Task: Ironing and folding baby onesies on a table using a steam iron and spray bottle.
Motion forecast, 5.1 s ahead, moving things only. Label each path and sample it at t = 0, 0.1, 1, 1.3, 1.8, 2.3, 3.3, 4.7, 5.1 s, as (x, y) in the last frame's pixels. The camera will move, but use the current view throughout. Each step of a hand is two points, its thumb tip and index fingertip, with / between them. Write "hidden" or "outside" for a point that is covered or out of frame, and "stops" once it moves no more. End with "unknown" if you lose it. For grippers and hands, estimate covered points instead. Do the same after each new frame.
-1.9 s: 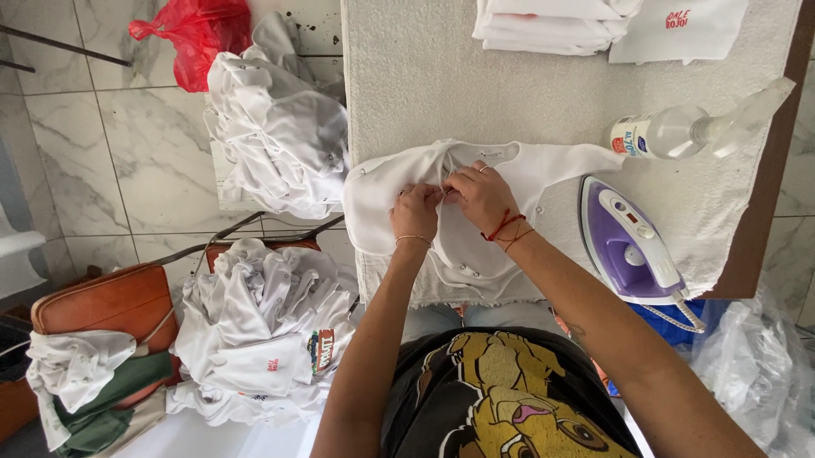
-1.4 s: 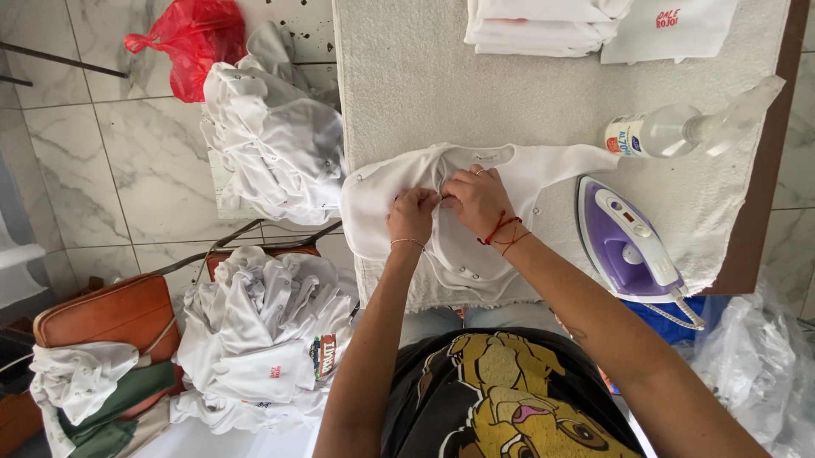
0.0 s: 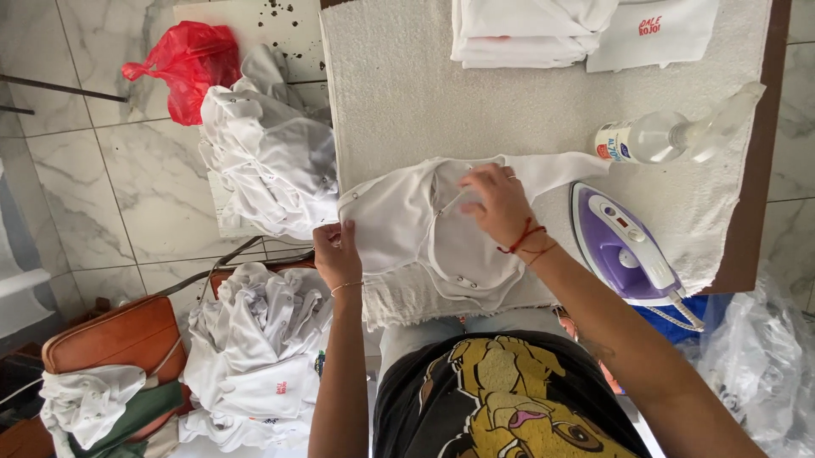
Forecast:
white baby onesie with teddy bear print: (456, 223) (457, 222) (474, 223) (482, 222) (479, 226) (479, 227) (474, 224) (457, 186) (461, 191)
left hand: (350, 220)/(340, 230) (355, 225)/(346, 236) (411, 216)/(397, 210) (361, 180)/(366, 174) (438, 257)/(421, 256) (513, 220)/(514, 215) (518, 209)/(514, 209) (434, 237)/(443, 223) (436, 233)/(427, 226)
right hand: (459, 209)/(461, 185) (483, 194)/(487, 184) (509, 231)/(520, 217) (519, 233)/(529, 230) (530, 240)/(530, 231) (532, 220)/(529, 216) (532, 220)/(530, 211) (480, 238)/(484, 229) (474, 278)/(474, 277)

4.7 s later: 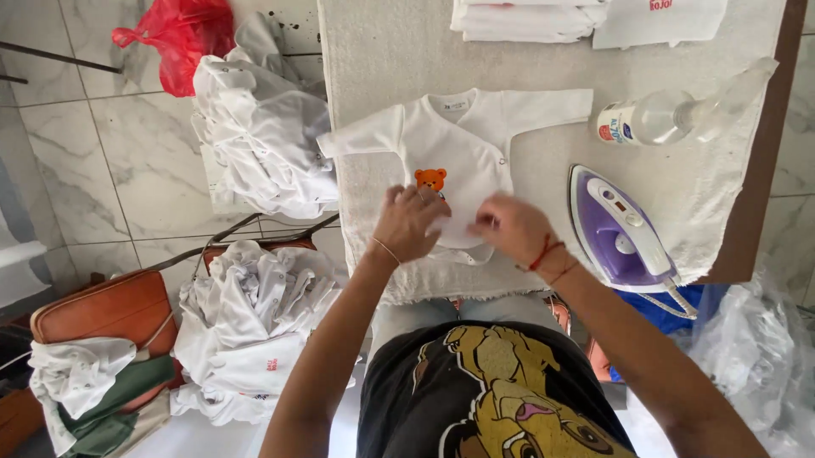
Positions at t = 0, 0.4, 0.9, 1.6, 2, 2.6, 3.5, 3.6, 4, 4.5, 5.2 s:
left hand: (430, 220)/(441, 205) (433, 216)/(424, 209) (452, 266)/(444, 246) (441, 254)/(432, 254) (442, 257)/(434, 255) (442, 264)/(436, 259) (439, 256)/(433, 254) (437, 253)/(432, 252) (428, 248)/(426, 242) (413, 237)/(420, 240) (390, 115)/(384, 127)
right hand: (477, 221)/(481, 212) (469, 263)/(470, 262) (465, 258)/(465, 257) (458, 254)/(461, 251) (459, 252)/(464, 249) (481, 259)/(477, 250) (451, 249)/(453, 247) (449, 247)/(450, 245) (450, 244)/(453, 241) (489, 252)/(479, 238) (536, 115)/(540, 101)

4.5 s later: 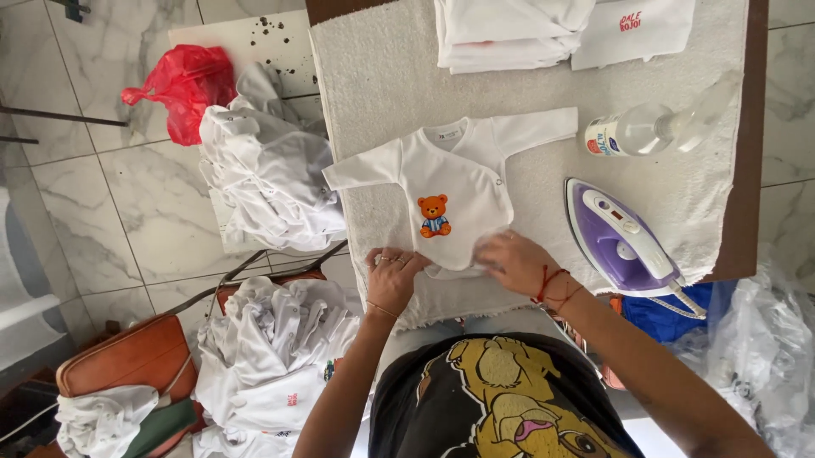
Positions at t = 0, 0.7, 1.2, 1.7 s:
white baby onesie with teddy bear print: (456, 193) (458, 194) (453, 208) (446, 229)
left hand: (417, 260)/(424, 263) (384, 149)/(380, 160) (340, 280)/(312, 269) (439, 318)/(453, 290)
right hand: (491, 269)/(480, 256) (522, 135)/(524, 121) (599, 170)/(592, 172) (545, 251)/(536, 245)

